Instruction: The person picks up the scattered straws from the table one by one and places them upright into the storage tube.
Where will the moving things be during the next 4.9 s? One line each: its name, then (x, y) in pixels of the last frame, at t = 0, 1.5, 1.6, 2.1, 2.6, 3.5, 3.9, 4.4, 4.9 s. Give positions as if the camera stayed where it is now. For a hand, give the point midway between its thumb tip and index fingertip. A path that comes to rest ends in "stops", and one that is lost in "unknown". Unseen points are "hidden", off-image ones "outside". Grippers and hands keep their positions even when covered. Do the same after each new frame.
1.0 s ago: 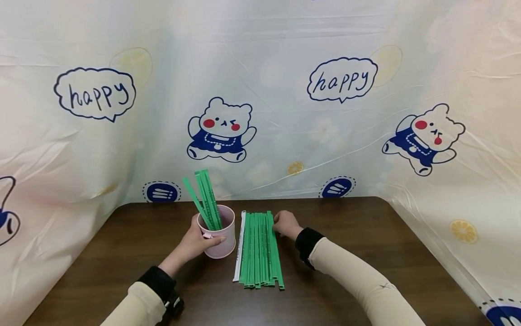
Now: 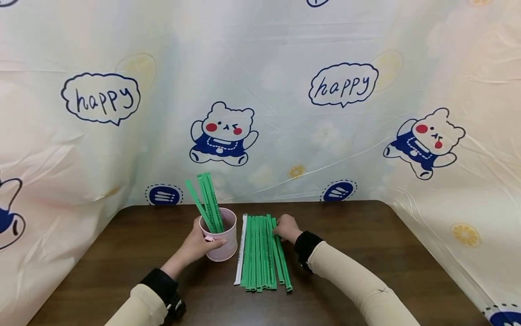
green wrapped straw: (282, 254) (281, 174) (271, 164) (218, 169) (212, 200) hidden hidden hidden hidden
right hand: (269, 232) (271, 147) (262, 138) (210, 144) (202, 183) (237, 192) (264, 202) (268, 228) (268, 226)

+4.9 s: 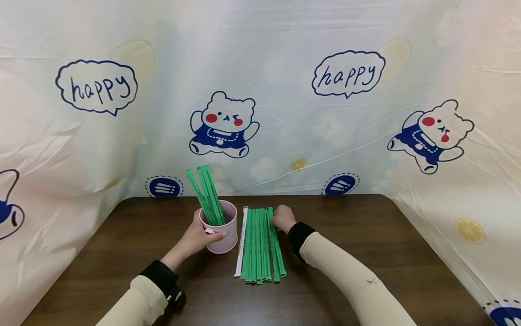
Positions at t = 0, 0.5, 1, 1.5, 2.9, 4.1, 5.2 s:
green wrapped straw: (277, 242) (273, 243) (278, 243) (283, 228) (229, 166) hidden hidden
right hand: (268, 220) (264, 223) (268, 219) (273, 208) (222, 151) (227, 189) (262, 223)

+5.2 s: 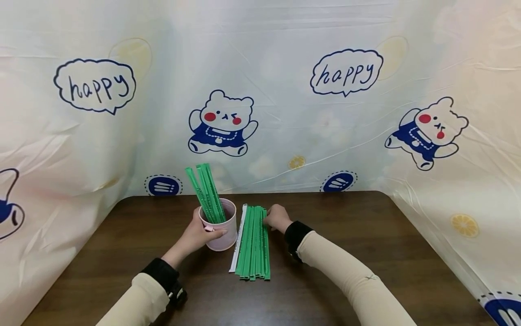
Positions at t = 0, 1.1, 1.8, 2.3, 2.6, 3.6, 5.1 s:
green wrapped straw: (266, 244) (285, 231) (287, 181) (260, 147) (235, 167) (222, 184) hidden
right hand: (261, 221) (270, 210) (275, 157) (254, 127) (227, 146) (212, 165) (260, 222)

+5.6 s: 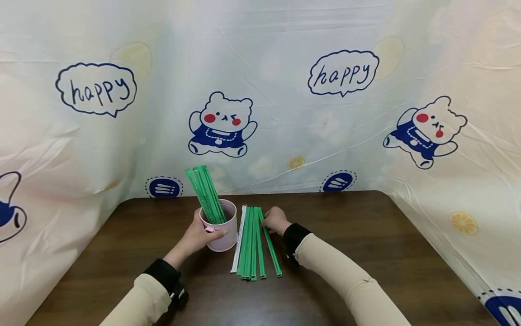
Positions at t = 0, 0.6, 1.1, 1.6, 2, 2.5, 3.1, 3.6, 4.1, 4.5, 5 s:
green wrapped straw: (270, 242) (276, 224) (280, 169) (252, 145) (218, 159) (202, 193) hidden hidden hidden hidden hidden
green wrapped straw: (260, 242) (260, 242) (260, 242) (260, 242) (260, 242) (260, 242) (260, 242) (260, 242) (261, 241) (270, 241) (288, 232)
right hand: (255, 221) (265, 202) (274, 151) (247, 127) (211, 143) (192, 182) (204, 187) (247, 198) (255, 218) (257, 224) (276, 211)

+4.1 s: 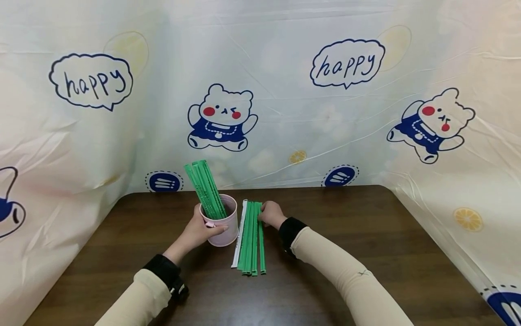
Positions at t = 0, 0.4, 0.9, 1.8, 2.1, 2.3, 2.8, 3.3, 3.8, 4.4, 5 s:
green wrapped straw: (261, 238) (270, 238) (289, 229) (301, 180) (295, 158) (283, 146) (237, 156) (217, 191) hidden hidden hidden
right hand: (256, 213) (257, 219) (277, 206) (293, 157) (288, 135) (276, 124) (232, 133) (211, 176) (215, 185) (252, 206) (253, 220)

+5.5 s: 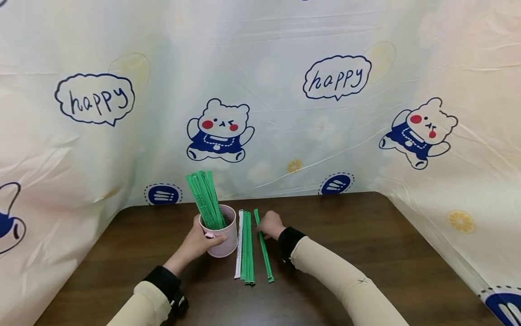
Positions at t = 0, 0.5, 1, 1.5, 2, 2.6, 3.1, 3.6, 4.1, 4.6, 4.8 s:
green wrapped straw: (264, 245) (280, 233) (293, 201) (293, 162) (263, 134) (215, 176) (214, 199) (219, 197) stops
right hand: (254, 229) (269, 214) (285, 184) (285, 147) (256, 122) (207, 167) (208, 197) (232, 198) (242, 223) (244, 229) (244, 229)

